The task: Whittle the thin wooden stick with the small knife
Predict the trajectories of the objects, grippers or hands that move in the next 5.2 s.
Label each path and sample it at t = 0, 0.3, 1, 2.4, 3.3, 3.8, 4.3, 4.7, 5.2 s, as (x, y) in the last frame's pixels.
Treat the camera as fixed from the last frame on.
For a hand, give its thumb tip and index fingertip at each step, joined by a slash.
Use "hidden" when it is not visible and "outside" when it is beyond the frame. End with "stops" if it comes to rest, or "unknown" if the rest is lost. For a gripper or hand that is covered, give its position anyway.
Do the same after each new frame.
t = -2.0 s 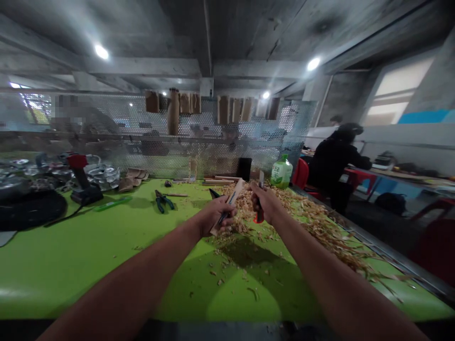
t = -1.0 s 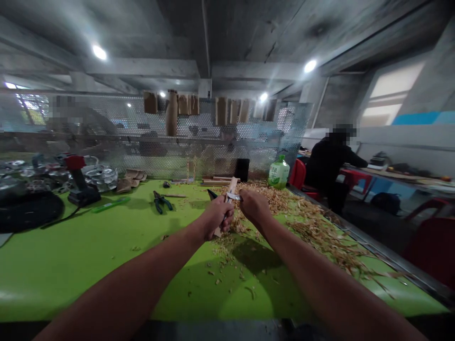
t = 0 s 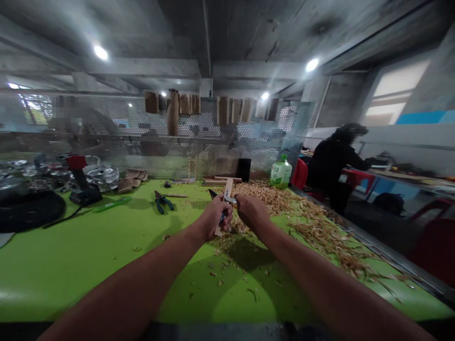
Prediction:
thin wooden stick: (225, 204) (234, 210) (237, 215) (231, 202) (261, 212) (228, 202) (231, 205) (228, 204) (228, 201)
small orange-handled utility knife: (237, 203) (256, 193) (256, 198) (264, 191) (249, 198) (240, 202) (244, 197) (250, 196) (237, 204)
left hand: (233, 209)/(231, 201) (245, 219)/(248, 204) (243, 213)/(241, 218) (238, 205)/(240, 198) (258, 230)/(258, 206) (236, 210)/(234, 203) (241, 215)/(240, 207) (237, 213)/(238, 204) (238, 209)/(234, 209)
right hand: (239, 203)/(237, 205) (256, 195)/(253, 195) (245, 188)/(250, 196) (258, 190)/(258, 191) (266, 193)/(264, 195) (239, 202)/(234, 201) (248, 196)/(246, 198) (248, 196)/(245, 195) (239, 203)/(236, 204)

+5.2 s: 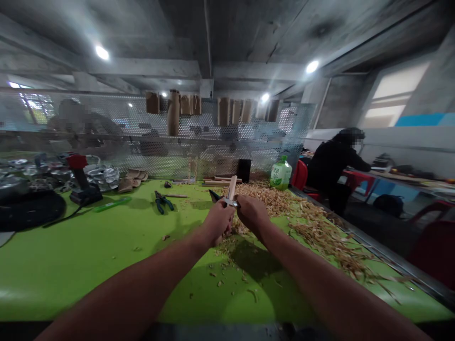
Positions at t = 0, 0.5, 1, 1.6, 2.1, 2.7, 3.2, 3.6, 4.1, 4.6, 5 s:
thin wooden stick: (229, 202) (262, 216) (229, 202) (233, 207) (239, 208) (232, 206) (241, 203) (239, 208) (228, 183) (218, 197) (228, 199)
small orange-handled utility knife: (237, 205) (238, 204) (238, 204) (243, 200) (243, 200) (243, 199) (274, 195) (266, 197) (257, 201) (253, 201) (242, 201)
left hand: (238, 210)/(234, 210) (263, 233)/(264, 218) (236, 212)/(236, 207) (239, 214)/(241, 206) (250, 223)/(250, 209) (241, 215)/(241, 206) (245, 219)/(247, 202) (238, 205)/(240, 199) (217, 184)/(222, 175) (221, 190)/(223, 193) (237, 207)/(235, 202)
right hand: (239, 204)/(236, 205) (269, 192)/(268, 196) (239, 204)/(236, 204) (244, 198)/(242, 200) unknown

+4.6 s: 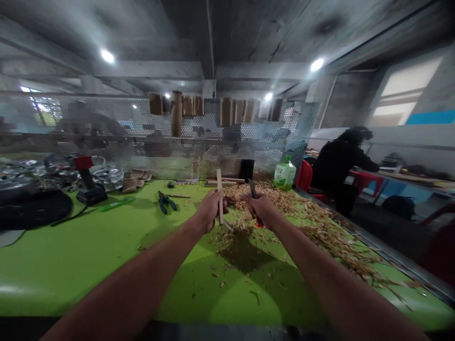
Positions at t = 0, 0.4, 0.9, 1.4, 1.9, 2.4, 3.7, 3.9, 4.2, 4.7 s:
thin wooden stick: (220, 197) (230, 199) (230, 201) (258, 220) (231, 205) (257, 218) (233, 206) (232, 203) (232, 204) (263, 220)
small orange-handled utility knife: (255, 202) (244, 201) (238, 204) (280, 193) (240, 205) hidden (256, 194) (243, 203) (241, 204) hidden
left hand: (223, 190)/(225, 193) (239, 207)/(237, 203) (238, 209)/(236, 208) (259, 227)/(261, 219) (240, 211)/(237, 209) (261, 228)/(263, 220) (242, 214)/(243, 207) (240, 211)/(240, 206) (240, 211)/(240, 208) (267, 233)/(269, 223)
right hand: (242, 194)/(243, 203) (244, 202)/(240, 203) (242, 203)/(241, 206) (274, 194)/(273, 197) (242, 203)/(240, 207) unknown

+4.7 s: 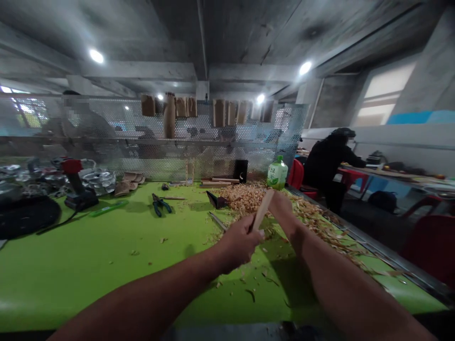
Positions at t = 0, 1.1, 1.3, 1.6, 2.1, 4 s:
thin wooden stick: (257, 220) (231, 209) (251, 218) (228, 204) (227, 206) (248, 217)
small orange-handled utility knife: hidden (244, 197) (269, 191) (243, 198) (237, 202) (266, 191)
left hand: (261, 232)/(263, 222) (243, 220)/(245, 214) (258, 230)/(259, 220) (235, 213)/(237, 206) (234, 214)/(236, 212) (255, 230)/(257, 224)
right hand: (266, 194)/(265, 195) (249, 196)/(247, 197) (266, 192)/(266, 194) (243, 199)/(240, 200) (239, 200)/(238, 204) (265, 191)/(264, 194)

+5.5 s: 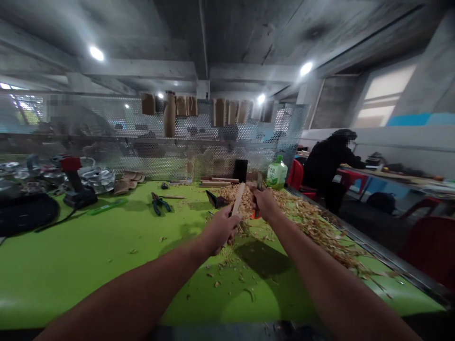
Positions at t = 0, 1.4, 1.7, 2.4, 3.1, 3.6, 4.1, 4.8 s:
thin wooden stick: (235, 208) (223, 198) (226, 203) (232, 213) (253, 216) (226, 199) (225, 200) (235, 215)
small orange-handled utility knife: hidden (232, 206) (234, 205) (248, 194) (282, 189) (235, 204) (233, 205) (250, 194)
left hand: (244, 218)/(246, 211) (232, 210)/(232, 202) unknown

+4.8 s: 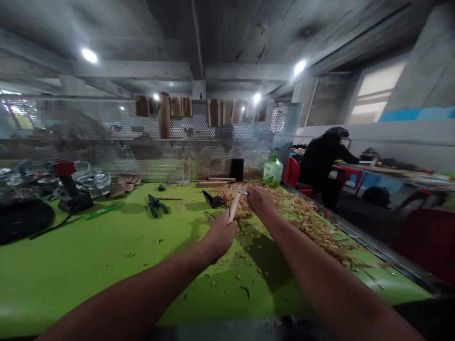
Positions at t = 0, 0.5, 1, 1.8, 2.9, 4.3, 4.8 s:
thin wooden stick: (232, 215) (233, 208) (234, 213) (229, 201) (233, 205) (251, 219) (229, 209)
small orange-handled utility knife: (247, 193) (254, 191) (251, 191) (240, 198) (264, 189) hidden (242, 195)
left hand: (239, 225)/(241, 223) (239, 218)/(242, 212) (242, 220)/(243, 217) (233, 209)/(232, 211) (238, 214)/(238, 219) (251, 227)/(252, 221) (237, 219)/(238, 216)
right hand: (253, 193)/(251, 196) (253, 190)/(250, 190) (253, 191)/(250, 193) (241, 199)/(237, 198) (260, 188)/(260, 190) (261, 193)/(260, 196) (244, 198)/(241, 197)

